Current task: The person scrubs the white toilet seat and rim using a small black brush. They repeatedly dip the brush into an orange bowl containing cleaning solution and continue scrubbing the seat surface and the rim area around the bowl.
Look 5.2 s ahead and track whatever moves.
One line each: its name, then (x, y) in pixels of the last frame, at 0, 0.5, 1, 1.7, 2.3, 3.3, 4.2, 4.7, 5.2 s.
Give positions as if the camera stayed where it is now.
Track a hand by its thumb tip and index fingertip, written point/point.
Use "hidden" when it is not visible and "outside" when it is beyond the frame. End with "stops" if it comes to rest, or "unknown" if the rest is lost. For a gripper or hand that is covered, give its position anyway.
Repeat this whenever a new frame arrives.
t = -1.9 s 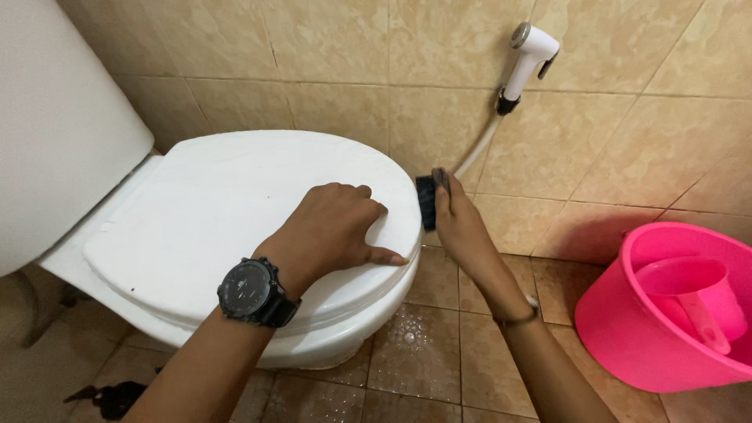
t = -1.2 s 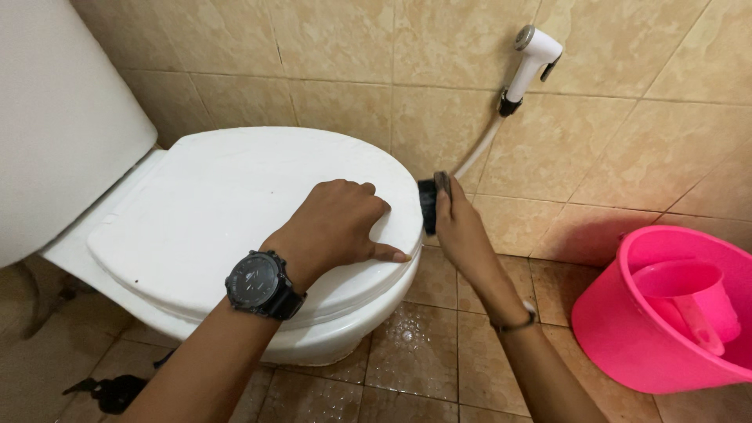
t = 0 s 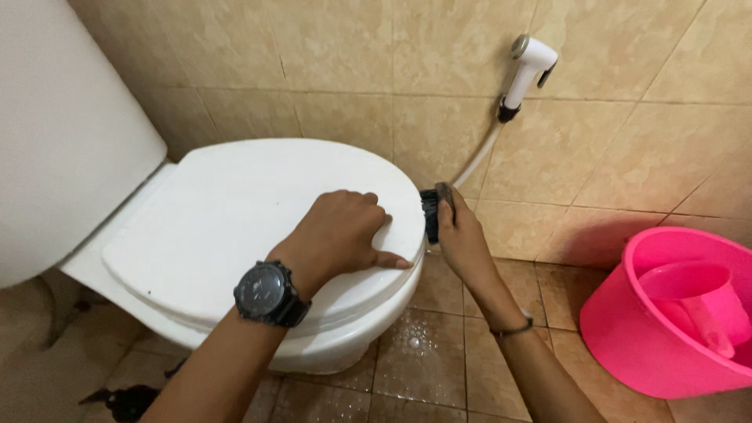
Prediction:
small black scrub brush: (435, 213) (429, 199) (410, 174) (425, 201) (430, 214) (452, 212) (223, 129) (197, 188) (190, 238)
white toilet lid: (266, 230) (266, 230) (266, 230) (266, 230) (266, 230) (269, 217) outside outside outside
left hand: (405, 272)/(372, 236) (406, 272)/(378, 229) (406, 273)/(373, 236) (407, 271)/(369, 237) (407, 276)/(372, 241) (332, 265)/(341, 240) outside outside (110, 273)/(106, 254)
right hand: (442, 199)/(442, 181) (436, 186)/(427, 177) (412, 157)/(403, 152) (430, 188)/(422, 184) (436, 206)/(440, 191) (466, 198)/(451, 173) (219, 103)/(217, 128) (182, 184)/(193, 163) (204, 244)/(203, 226)

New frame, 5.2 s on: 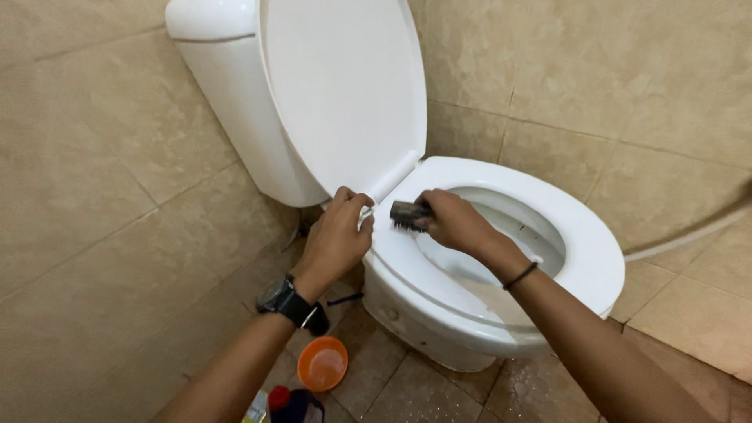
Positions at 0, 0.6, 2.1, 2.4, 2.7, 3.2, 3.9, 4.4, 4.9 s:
small black scrub brush: (410, 215) (398, 234) (390, 214) (398, 242) (390, 220) (404, 226) (352, 285) (332, 329) (324, 365)
left hand: (372, 219)/(371, 205) (350, 251)/(348, 244) (351, 280)/(363, 248) (351, 281)/(364, 246) (350, 285)/(360, 249) (348, 287)/(361, 248) (310, 276)/(320, 259) (301, 324)/(308, 315) (309, 344)/(305, 335)
right hand: (419, 223)/(420, 210) (411, 248)/(411, 240) (400, 221)/(393, 208) (417, 246)/(404, 239) (405, 227)/(390, 213) (424, 236)/(408, 220) (371, 312)/(373, 286) (340, 341)/(341, 329) (329, 367)/(328, 365)

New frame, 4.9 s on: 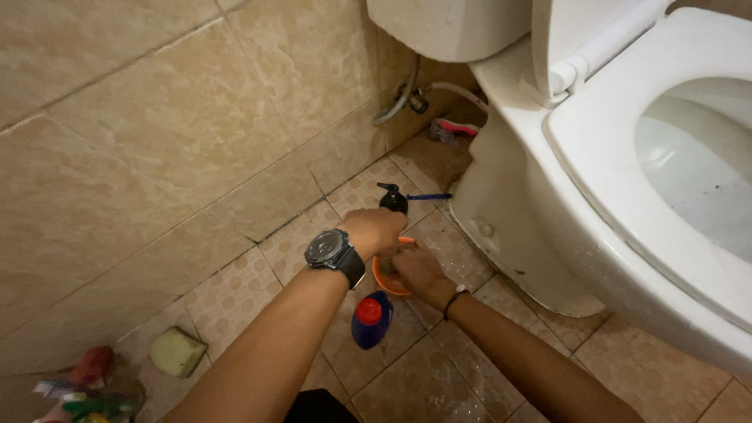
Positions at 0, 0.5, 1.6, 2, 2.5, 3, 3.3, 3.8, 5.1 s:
small black scrub brush: (389, 266) (395, 250) (508, 117) (621, 120) (617, 114) (622, 135) (647, 201) (615, 206) (652, 172)
left hand: (391, 251)/(385, 238) (388, 245)/(387, 233) (473, 94)/(471, 62) (544, 184)/(581, 132) (553, 193)/(575, 161) (536, 187)/(553, 168) (538, 193)/(567, 170) (532, 192)/(562, 176) (524, 200)/(568, 173)
right hand: (394, 269)/(394, 267) (398, 265)/(398, 250) (524, 122)/(522, 114) (632, 128)/(636, 111) (621, 134)/(627, 122) (628, 154)/(622, 135) (652, 224)/(652, 202) (620, 237)/(595, 176) (655, 198)/(649, 126)

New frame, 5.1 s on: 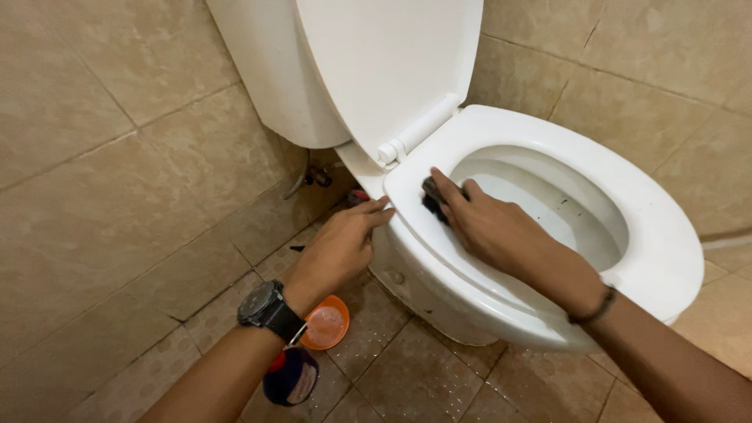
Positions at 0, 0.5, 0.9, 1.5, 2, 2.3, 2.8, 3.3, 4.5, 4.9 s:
small black scrub brush: (436, 199) (428, 203) (403, 202) (417, 212) (423, 198) (436, 216) (444, 231) (416, 222) (425, 204) (455, 225)
left hand: (364, 233)/(392, 209) (351, 251)/(390, 206) (349, 256)/(390, 205) (362, 241)/(391, 214) (361, 249)/(390, 225) (366, 243)/(396, 222) (370, 250)/(397, 233) (370, 242)/(392, 228) (376, 248)/(396, 240) (386, 249)/(399, 240)
right hand: (441, 215)/(426, 170) (439, 220)/(422, 173) (434, 220)/(403, 177) (447, 236)/(413, 189) (444, 217)/(418, 172) (459, 231)/(429, 189) (453, 247)/(432, 202) (436, 244)/(413, 194) (430, 220)/(429, 178) (465, 242)/(454, 194)

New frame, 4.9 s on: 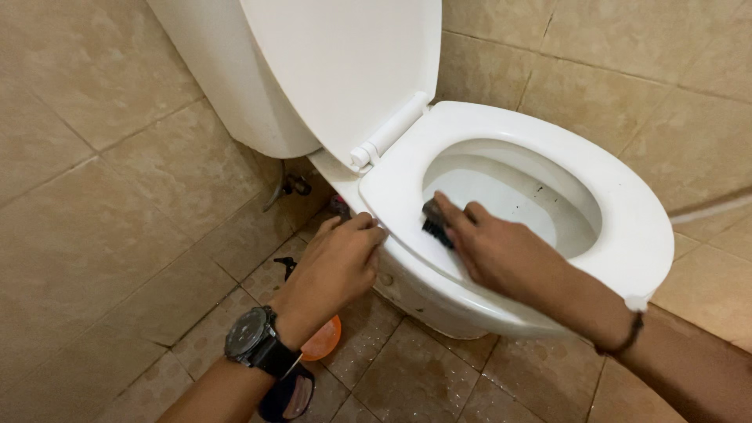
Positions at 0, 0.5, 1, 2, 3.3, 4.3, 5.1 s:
small black scrub brush: (438, 223) (460, 230) (414, 225) (408, 207) (431, 234) (456, 223) (463, 222)
left hand: (370, 254)/(384, 244) (381, 256)/(387, 246) (380, 254)/(388, 244) (381, 279)/(387, 230) (384, 262)/(398, 236) (374, 256)/(393, 233) (380, 250)/(390, 233)
right hand: (449, 240)/(434, 193) (464, 233)/(445, 198) (436, 243)/(407, 198) (416, 221)/(404, 194) (442, 253)/(443, 228) (457, 238)/(471, 219) (465, 242)/(467, 213)

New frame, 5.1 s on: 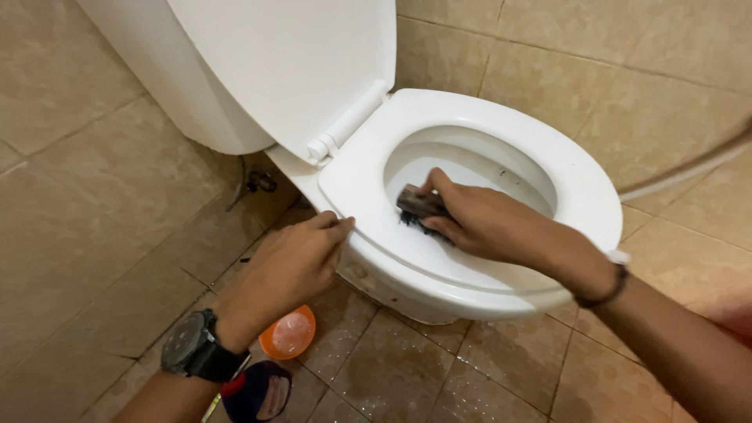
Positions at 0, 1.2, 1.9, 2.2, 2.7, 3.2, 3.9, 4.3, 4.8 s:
small black scrub brush: (423, 210) (430, 218) (419, 222) (406, 244) (400, 225) (425, 223) (413, 211) (457, 234) (443, 253)
left hand: (341, 242)/(352, 224) (350, 245)/(341, 248) (351, 251)/(352, 242) (351, 249)/(357, 227) (351, 253)/(372, 232) (355, 261)/(379, 232) (357, 265)/(382, 234) (356, 268)/(382, 233) (355, 274)/(380, 233)
right hand: (425, 230)/(427, 201) (432, 235)/(433, 211) (425, 244)/(420, 211) (422, 273)/(407, 237) (407, 250)/(402, 219) (433, 246)/(442, 224) (419, 239)/(426, 212) (460, 253)/(453, 223) (454, 276)/(445, 243)

